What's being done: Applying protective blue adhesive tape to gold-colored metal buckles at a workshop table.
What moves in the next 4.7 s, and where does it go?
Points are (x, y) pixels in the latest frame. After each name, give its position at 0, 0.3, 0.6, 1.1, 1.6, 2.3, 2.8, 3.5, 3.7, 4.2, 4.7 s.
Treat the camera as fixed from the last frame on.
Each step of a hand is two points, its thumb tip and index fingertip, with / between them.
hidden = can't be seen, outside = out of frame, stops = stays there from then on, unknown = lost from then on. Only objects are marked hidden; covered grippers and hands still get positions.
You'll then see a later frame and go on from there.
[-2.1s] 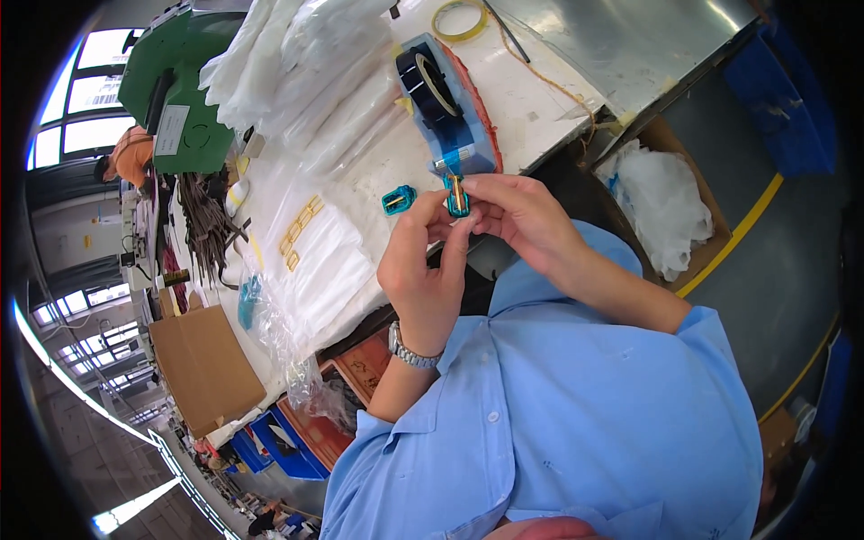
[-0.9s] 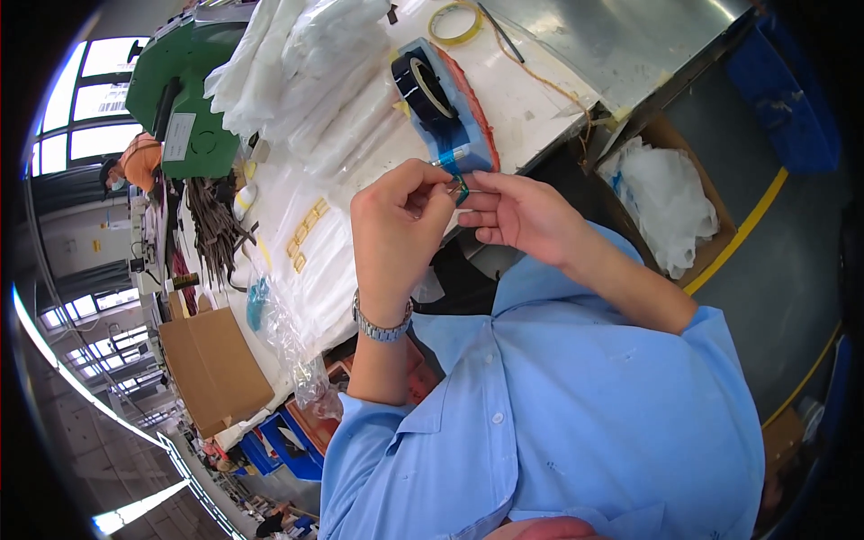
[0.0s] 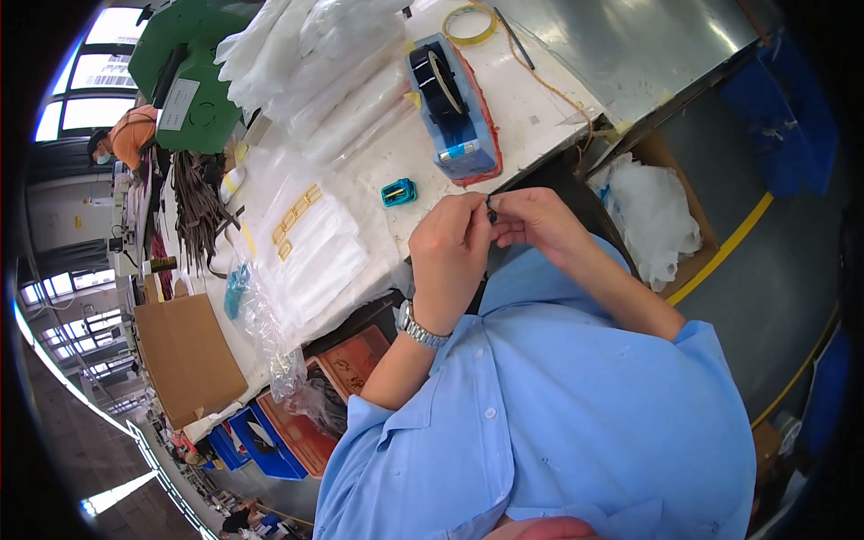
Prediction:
gold metal buckle: (490, 211) (483, 232) (472, 231) (459, 224) (452, 226) (402, 187) (394, 190) stops
gold metal buckle: (312, 194) (312, 194) (312, 194) (312, 194) (312, 194) (312, 194) (312, 194) (320, 190) (320, 190) (320, 191) (426, 170)
left hand: (479, 211)/(478, 202) (455, 217)/(456, 194) (461, 227)/(459, 220) (446, 225)/(433, 198) (452, 244)/(439, 216) (395, 205)/(392, 180) (349, 211)/(337, 186) (313, 198)/(311, 194) (321, 194)/(317, 193) (312, 199)/(314, 193) (413, 180)/(419, 172)
right hand: (495, 198)/(482, 207) (496, 218)/(489, 215) (479, 222)/(474, 218) (475, 211)/(462, 212) (471, 217)/(462, 216) (460, 504)/(356, 487) outside (493, 303)/(505, 314) (509, 279)/(532, 296) (498, 128)/(491, 129) (471, 137)/(476, 137)

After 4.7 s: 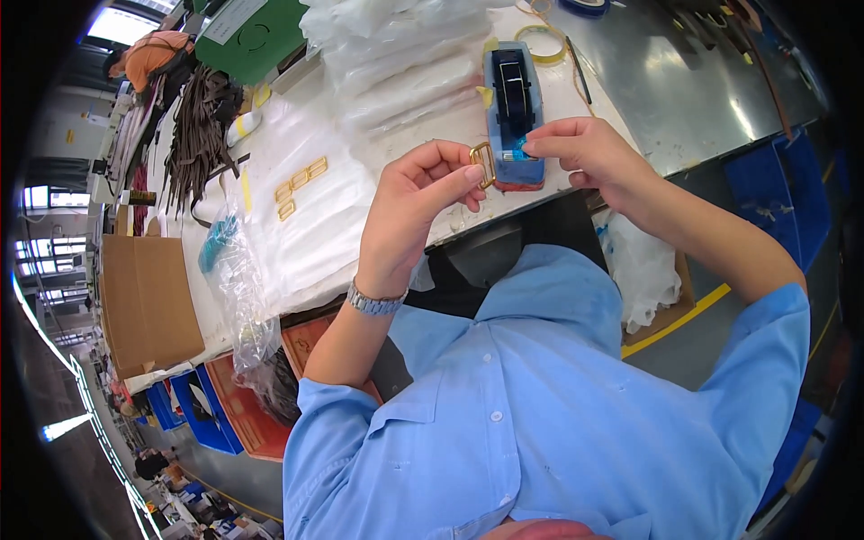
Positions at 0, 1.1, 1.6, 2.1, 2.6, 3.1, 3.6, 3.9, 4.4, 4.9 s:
gold metal buckle: (481, 165) (524, 215) stops
blue adhesive tape strip: (520, 148) (530, 187) (528, 179) stops
left hand: (474, 170)/(477, 164) (512, 205)/(510, 213) (511, 200)/(511, 207) (519, 202)/(515, 211) (509, 214)/(508, 220) (511, 206)/(507, 217) (521, 197)/(513, 208) (521, 193)/(514, 206) (504, 199)/(519, 208) (509, 207)/(525, 211)
right hand: (529, 147)/(529, 148) (528, 229)/(520, 221) (540, 215)/(520, 223) (536, 219)/(513, 223) (534, 223)/(513, 222) (534, 221)/(527, 221) (539, 214)/(528, 223) (533, 217)/(513, 220) (534, 220)/(511, 226) (546, 225)/(518, 224)

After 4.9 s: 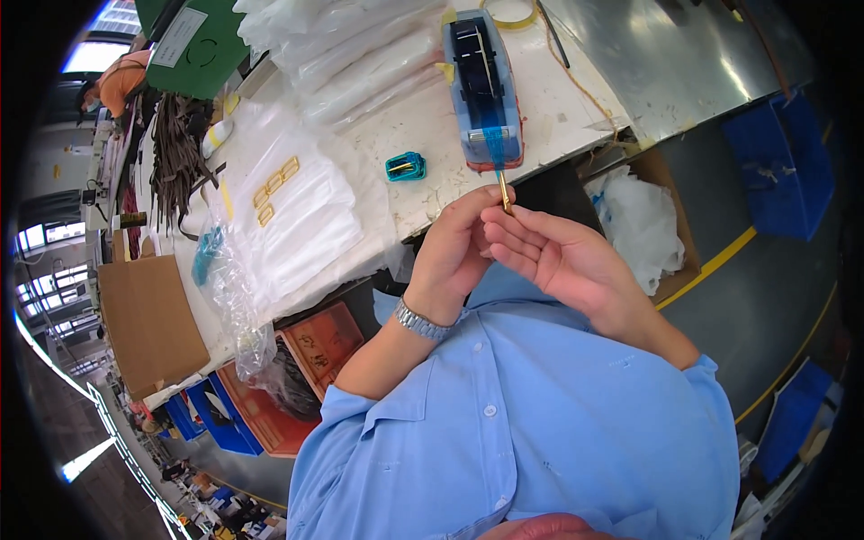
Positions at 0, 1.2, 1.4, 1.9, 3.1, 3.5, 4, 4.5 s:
gold metal buckle: (505, 193) (499, 171) (499, 170) (496, 171) (480, 176) (481, 180) (483, 181) (480, 171)
left hand: (487, 187)/(505, 190) (486, 177)/(488, 166) (488, 185)/(493, 189) (488, 193)/(488, 182) (479, 186)/(476, 188) (479, 166)/(472, 187) (475, 163)/(463, 183) (475, 184)/(469, 173)
right hand: (527, 205)/(497, 206) (497, 193)/(487, 166) (501, 185)/(489, 165) (498, 187)/(485, 168) (499, 191)/(482, 192) (496, 195)/(481, 200) (498, 159)/(481, 166) (499, 165)/(482, 172)

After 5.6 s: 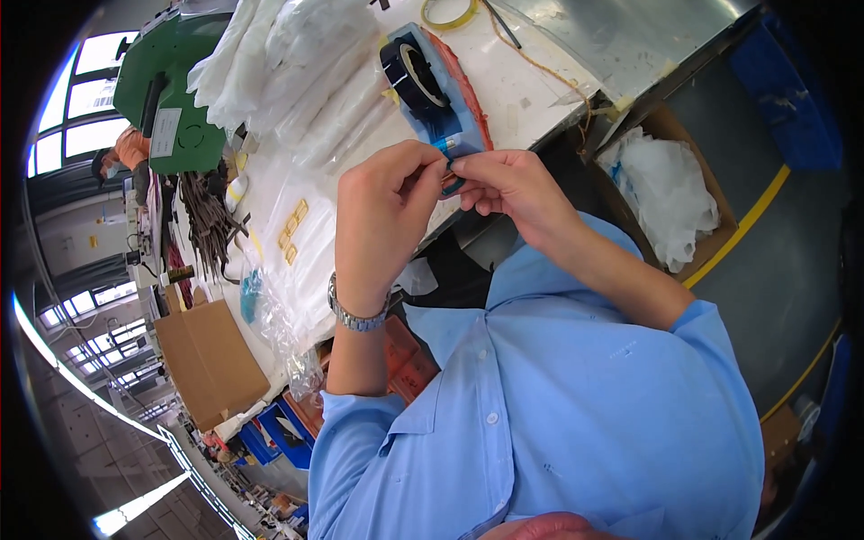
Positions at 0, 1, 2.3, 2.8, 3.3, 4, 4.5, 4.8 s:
gold metal buckle: (451, 178) (459, 180) (465, 220) (450, 224) (385, 192) stops
gold metal buckle: (290, 252) (290, 252) (290, 252) (290, 252) (290, 252) (282, 245) (276, 239) (383, 187)
left hand: (439, 166)/(439, 163) (453, 185)/(446, 177) (449, 230)/(436, 202) (441, 246)/(424, 219) (383, 204)/(369, 185) (290, 244)/(290, 245) (277, 246)/(276, 242) (375, 196)/(380, 188)
right hand: (460, 166)/(448, 177) (474, 170)/(464, 181) (481, 211)/(477, 201) (464, 215)/(461, 214) (436, 227)/(425, 223) (477, 220)/(464, 215) (479, 116)/(474, 117) (461, 126)/(462, 123)

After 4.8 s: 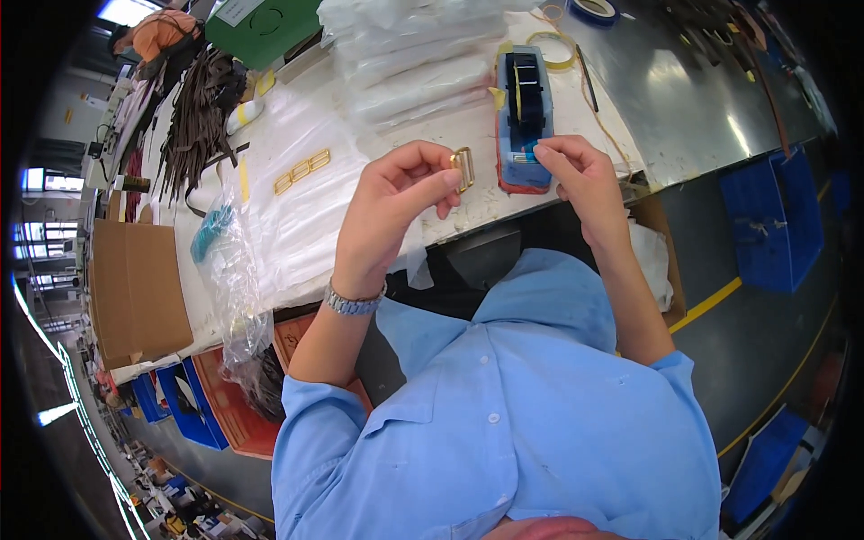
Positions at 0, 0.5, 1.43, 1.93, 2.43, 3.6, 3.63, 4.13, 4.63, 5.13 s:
gold metal buckle: (463, 169) (504, 195) (521, 209) (519, 210) (517, 210) (515, 202) (515, 203) (516, 197) stops
blue adhesive tape strip: (533, 153) (543, 183) (535, 178) (530, 174) (527, 173) (526, 170) stops
left hand: (455, 173)/(458, 169) (494, 184)/(497, 193) (522, 199)/(518, 210) (523, 198)/(517, 206) (518, 193)/(515, 204) (507, 199)/(522, 207) (506, 198)/(522, 206) (506, 192)/(523, 201) (507, 203)/(533, 211) (513, 207)/(510, 195)
right hand: (537, 150)/(533, 148) (548, 195)/(543, 194) (532, 228)/(518, 216) (535, 215)/(515, 220) (534, 216)/(510, 219) (544, 215)/(526, 228) (545, 210)/(528, 218) (535, 181)/(509, 186) (538, 189)/(509, 191) (536, 196)/(509, 188)

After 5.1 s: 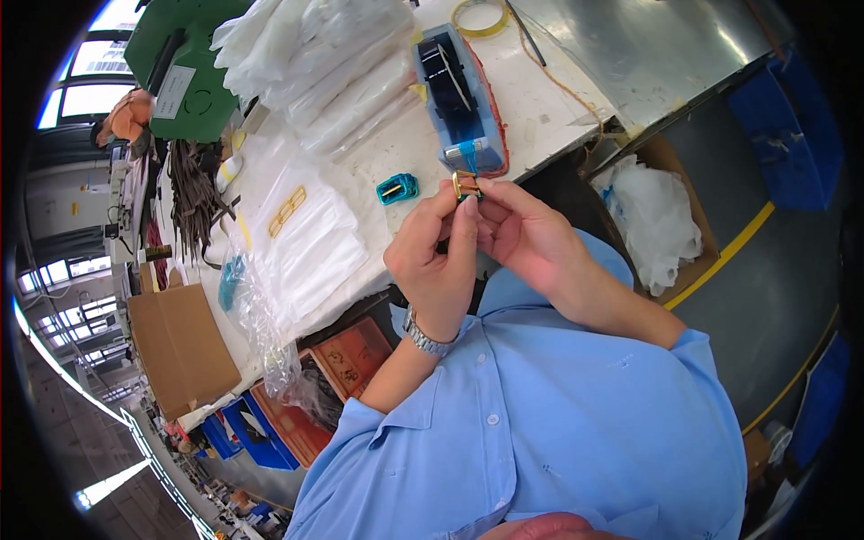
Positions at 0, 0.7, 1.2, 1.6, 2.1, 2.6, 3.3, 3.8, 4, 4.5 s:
left hand: (465, 202)/(459, 190) (462, 175)/(466, 193) (460, 170)/(445, 186) (438, 195)/(427, 181) (458, 202)/(458, 189) (462, 178)/(460, 175) (453, 174)/(455, 173) (449, 184)/(443, 172) (456, 205)/(443, 196) (467, 188)/(472, 197)
right hand: (493, 181)/(463, 181) (498, 170)/(475, 177) (480, 172)/(466, 174) (483, 172)/(463, 174) (488, 186)/(470, 187) (490, 183)/(472, 185) (484, 169)/(467, 175) (489, 170)/(468, 175) (488, 180)/(464, 185) (492, 197)/(477, 208)

